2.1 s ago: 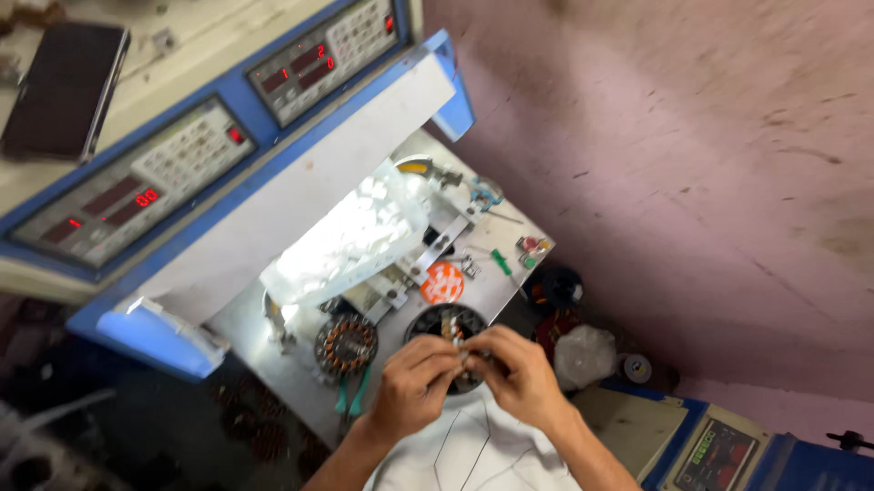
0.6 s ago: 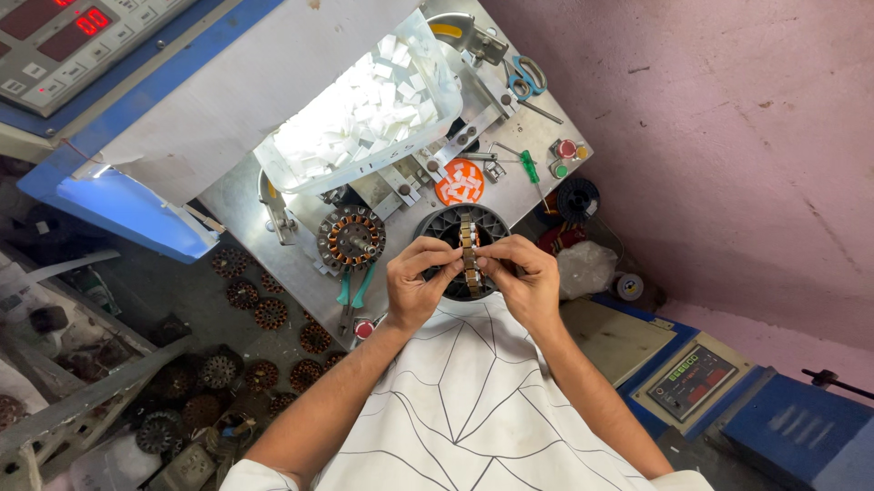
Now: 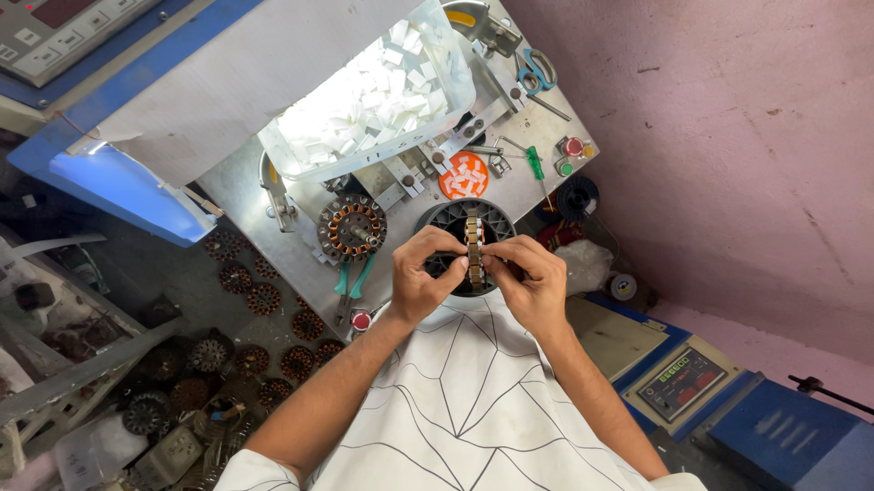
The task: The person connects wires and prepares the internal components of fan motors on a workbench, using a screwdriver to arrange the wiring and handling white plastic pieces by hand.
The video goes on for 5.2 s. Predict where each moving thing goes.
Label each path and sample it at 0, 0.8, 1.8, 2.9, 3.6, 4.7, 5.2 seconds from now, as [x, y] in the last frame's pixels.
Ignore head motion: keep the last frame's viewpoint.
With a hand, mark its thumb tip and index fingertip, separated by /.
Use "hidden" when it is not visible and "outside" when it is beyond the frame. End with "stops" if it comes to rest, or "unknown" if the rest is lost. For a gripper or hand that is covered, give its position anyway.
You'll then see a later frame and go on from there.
left hand: [461, 259]/[460, 249] [522, 309]/[521, 303] [488, 285]/[489, 276] [492, 287]/[477, 227] [480, 272]/[476, 257] [473, 289]/[476, 285] [472, 265]/[466, 247]
right hand: [486, 260]/[486, 250] [578, 243]/[506, 237] [502, 281]/[509, 277] [493, 254]/[496, 244] [497, 267]/[498, 263] [485, 290]/[490, 278] [491, 265]/[492, 251]

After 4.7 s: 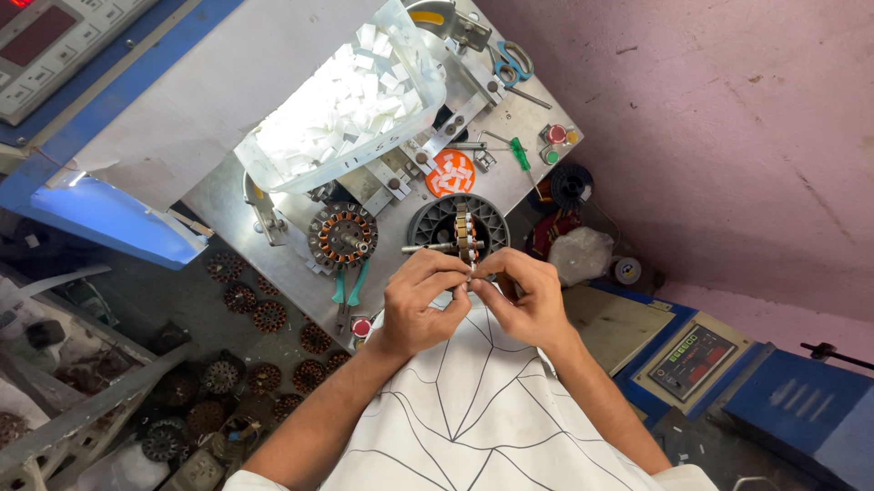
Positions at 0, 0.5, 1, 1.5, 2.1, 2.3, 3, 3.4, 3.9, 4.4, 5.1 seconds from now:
left hand: [462, 284]/[464, 280] [459, 260]/[452, 243] [454, 259]/[452, 247] [449, 256]/[448, 244] [509, 295]/[509, 288] [515, 296]/[507, 288] [508, 250]/[511, 237] [482, 227]/[492, 221] [490, 259]/[487, 252] [476, 274]/[469, 233] [490, 287]/[467, 207]
right hand: [476, 284]/[479, 272] [480, 258]/[479, 245] [477, 264]/[479, 239] [474, 253]/[471, 243] [538, 219]/[484, 237] [530, 222]/[486, 248] [516, 238]/[498, 248] [494, 259]/[499, 245] [500, 264]/[505, 256] [486, 256]/[483, 239] [475, 244]/[478, 230]

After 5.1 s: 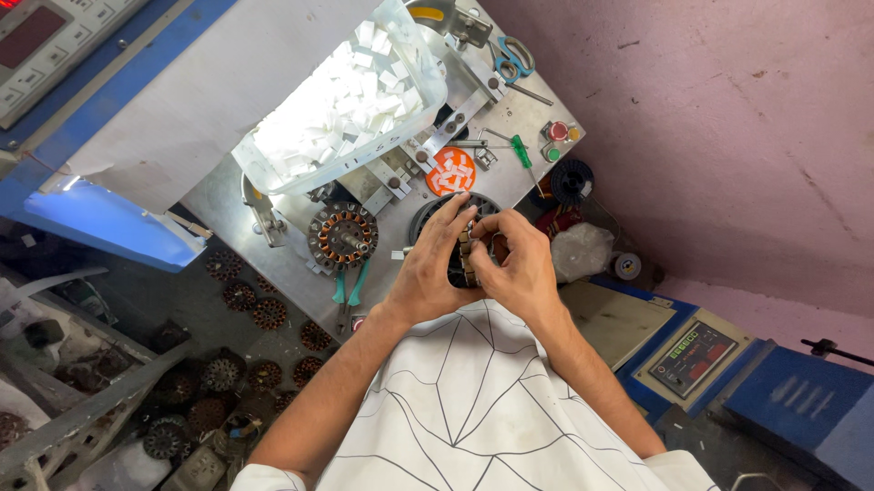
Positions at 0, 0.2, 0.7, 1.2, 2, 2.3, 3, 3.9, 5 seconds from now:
left hand: [493, 290]/[471, 209] [485, 283]/[463, 209] [444, 266]/[425, 239] [399, 274]/[400, 255] [470, 306]/[468, 293] [473, 305]/[471, 299] [497, 294]/[464, 199] [457, 252]/[455, 242] [503, 285]/[491, 278]
right hand: [478, 246]/[481, 231] [488, 256]/[489, 230] [500, 244]/[498, 234] [508, 249]/[507, 242] [478, 298]/[482, 290] [479, 304]/[486, 298] [484, 248]/[484, 235] [480, 250]/[480, 240] [521, 244]/[494, 249]

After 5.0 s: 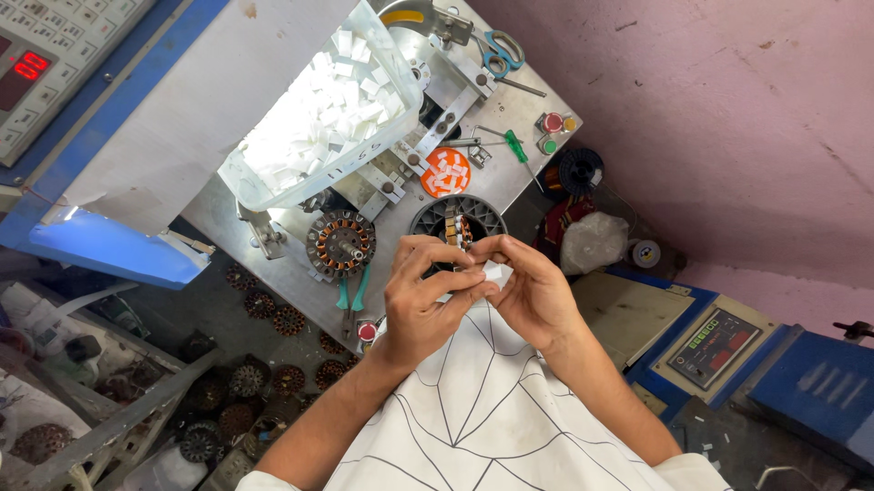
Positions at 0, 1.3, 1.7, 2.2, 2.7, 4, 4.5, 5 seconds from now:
copper-wound stator with steel shaft: [457, 232] [457, 232] [461, 249] stops
small bunch of white plastic insulation pieces: [494, 274] hidden hidden hidden hidden hidden [519, 224] [518, 241]
left hand: [488, 284]/[475, 278] [463, 283]/[461, 280] [483, 292]/[447, 196] [485, 291]/[448, 207] [431, 300]/[389, 254] unknown
right hand: [510, 240]/[484, 247] [479, 285]/[478, 270] [472, 233]/[475, 218] [471, 247]/[471, 238] [471, 255]/[470, 234] [472, 237]/[468, 230] [517, 223]/[512, 203] [515, 239]/[508, 212]

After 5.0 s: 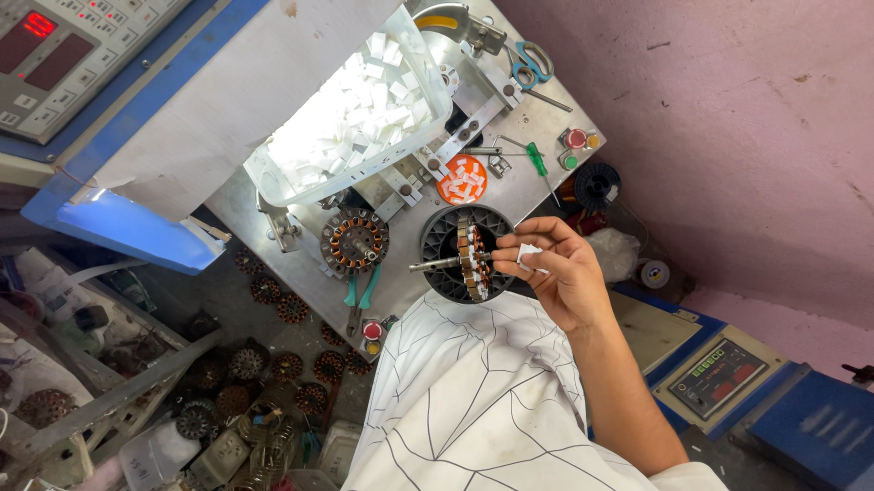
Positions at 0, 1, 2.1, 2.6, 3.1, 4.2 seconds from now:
small bunch of white plastic insulation pieces: [530, 258] [488, 296] [515, 293] [504, 280] [494, 296] [606, 317]
clear plastic tub of off-white insulation pieces: hidden hidden hidden [319, 463] [348, 433] [340, 329]
left hand: [282, 464]/[275, 466] [463, 303]/[479, 294] [466, 270]/[461, 265] [372, 391]/[370, 315] [355, 471]/[367, 420] [254, 246]/[259, 212]
right hand: [527, 256]/[522, 228] [497, 282]/[502, 272] [513, 274]/[510, 271] [511, 280]/[509, 274] [505, 296]/[508, 290] [619, 318]/[617, 313]

